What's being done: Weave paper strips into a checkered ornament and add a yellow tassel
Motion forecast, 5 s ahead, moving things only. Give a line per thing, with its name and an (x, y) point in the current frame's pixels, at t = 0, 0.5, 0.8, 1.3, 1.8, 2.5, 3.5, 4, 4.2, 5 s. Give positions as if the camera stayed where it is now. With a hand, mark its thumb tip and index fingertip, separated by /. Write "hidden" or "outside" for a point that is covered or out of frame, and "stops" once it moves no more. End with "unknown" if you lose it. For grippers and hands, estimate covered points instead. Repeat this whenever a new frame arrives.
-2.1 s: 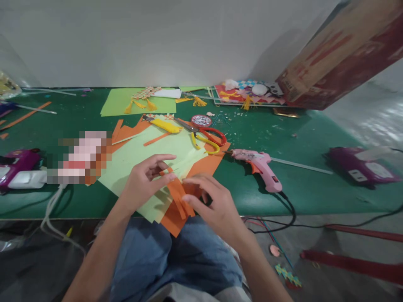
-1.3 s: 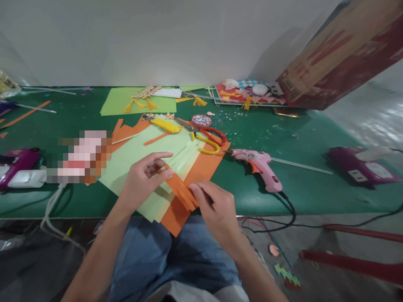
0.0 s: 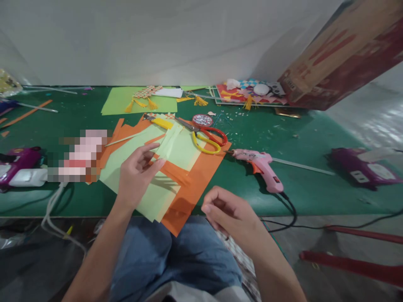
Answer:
orange and green woven paper strips: (166, 163) (171, 167) (172, 168) (175, 168) (176, 171) (177, 174) (180, 173) (182, 174) (181, 174) (184, 179)
left hand: (165, 160)/(159, 147) (171, 167)/(163, 149) (172, 169)/(165, 149) (176, 173)/(171, 152) (177, 172)/(171, 153) (176, 170)/(169, 153) (177, 174)/(176, 157) (178, 175)/(177, 159) stops
right hand: (200, 204)/(208, 214) (178, 182)/(177, 185) (171, 180)/(174, 181) (171, 180)/(176, 189) (178, 179)/(177, 188) (236, 163)/(231, 170) (181, 177)/(183, 181) (183, 175)/(186, 184) (183, 175)/(188, 185) (241, 151)/(232, 164)

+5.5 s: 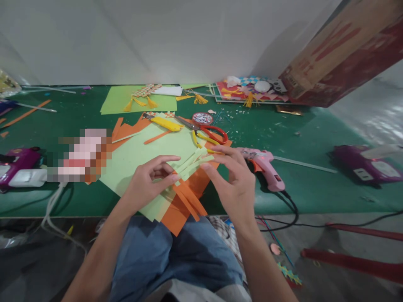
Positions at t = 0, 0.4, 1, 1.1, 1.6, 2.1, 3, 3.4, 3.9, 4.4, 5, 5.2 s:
pink hot glue gun: (262, 163) (262, 163) (262, 163) (262, 163) (262, 163) (262, 163) (262, 163) (262, 163) (262, 163) (261, 160) (217, 159) (213, 161)
left hand: (182, 176)/(180, 161) (183, 178)/(180, 161) (178, 175)/(177, 158) (177, 176)/(178, 159) (181, 178)/(181, 167) (182, 180)/(183, 167) (179, 175)/(179, 174) (175, 176)/(177, 177) (169, 176)/(171, 178) (164, 178)/(168, 181) stops
right hand: (204, 163)/(205, 164) (196, 169)/(191, 171) (192, 182)/(183, 184) (193, 181)/(184, 182) (192, 179)/(182, 177) (196, 177)/(181, 177) (195, 174)/(180, 170) (196, 175)/(184, 172) (238, 169)/(237, 158) (255, 165)/(263, 166) (219, 169)/(225, 164) (217, 170)/(221, 167)

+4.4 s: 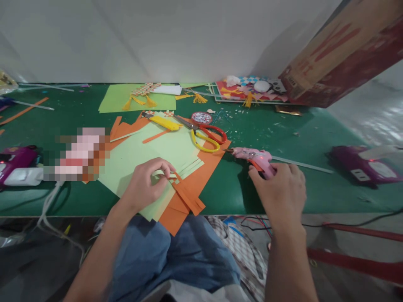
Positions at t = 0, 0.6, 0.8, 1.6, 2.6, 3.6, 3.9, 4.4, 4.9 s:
pink hot glue gun: (259, 160) (216, 158) (212, 160) (212, 161) (253, 160) (275, 163) (274, 163) (275, 164) (272, 168)
left hand: (163, 177)/(166, 181) (162, 177)/(166, 181) (162, 177)/(167, 180) (163, 177)/(169, 178) (170, 175)/(178, 168) (173, 174)/(178, 165) (177, 172)/(179, 165) (177, 180)/(179, 167) (177, 179)/(175, 167)
right hand: (254, 165)/(262, 166) (218, 169)/(224, 164) (215, 170)/(220, 167) (217, 171)/(219, 167) (246, 169)/(256, 162) (267, 170)/(279, 167) (268, 169)/(279, 166) (270, 168)/(283, 164) (224, 174)/(221, 167)

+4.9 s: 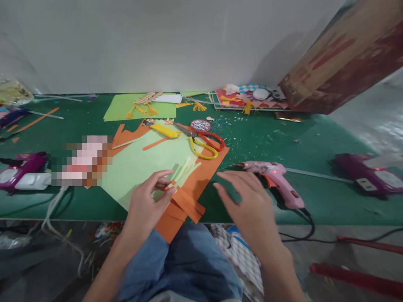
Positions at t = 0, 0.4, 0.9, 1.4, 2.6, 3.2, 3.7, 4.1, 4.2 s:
orange and green woven paper strips: (178, 188) (171, 195) (168, 200) (171, 198) (169, 192) (164, 195) stops
left hand: (173, 187)/(172, 174) (161, 195)/(159, 181) (157, 195)/(157, 183) (162, 194)/(160, 180) (142, 186)/(153, 180) (132, 196)/(141, 194) (125, 202)/(120, 223) unknown
right hand: (219, 182)/(217, 175) (175, 194)/(177, 195) (221, 172)/(220, 178) (171, 199)/(169, 197) (180, 189)/(171, 188) (186, 203)/(181, 204) (172, 184)/(174, 193) (158, 182)/(168, 202) (160, 182)/(169, 201)

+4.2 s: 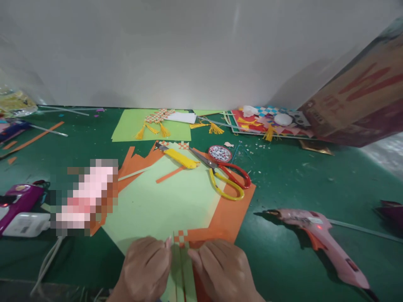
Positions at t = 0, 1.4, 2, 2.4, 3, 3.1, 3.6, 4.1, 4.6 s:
left hand: (167, 238)/(165, 272) (187, 252)/(190, 249) (181, 251)/(190, 250) (181, 247)/(187, 246) (180, 249)/(189, 246) (181, 249)/(189, 246) (180, 252)/(187, 250) (181, 256)/(187, 253) (173, 255)/(180, 257)
right hand: (193, 250)/(202, 273) (200, 246)/(192, 242) (201, 246)/(194, 243) (199, 245)/(194, 244) (201, 247)/(194, 246) (201, 248)/(194, 246) (198, 252)/(194, 248) (198, 251)/(193, 248) (191, 250)/(189, 250)

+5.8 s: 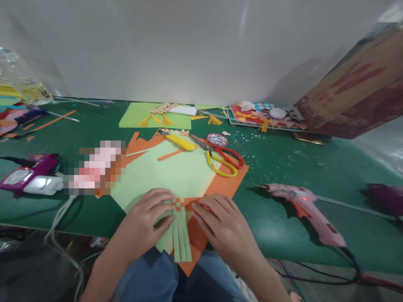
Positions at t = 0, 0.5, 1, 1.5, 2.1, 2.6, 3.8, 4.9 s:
right hand: (198, 211)/(192, 207) (199, 209)/(193, 206) (180, 287)/(182, 231) (188, 240)/(185, 237) (181, 266)/(176, 223) (183, 254)/(179, 230) (188, 259)/(179, 233) (186, 242)/(182, 225)

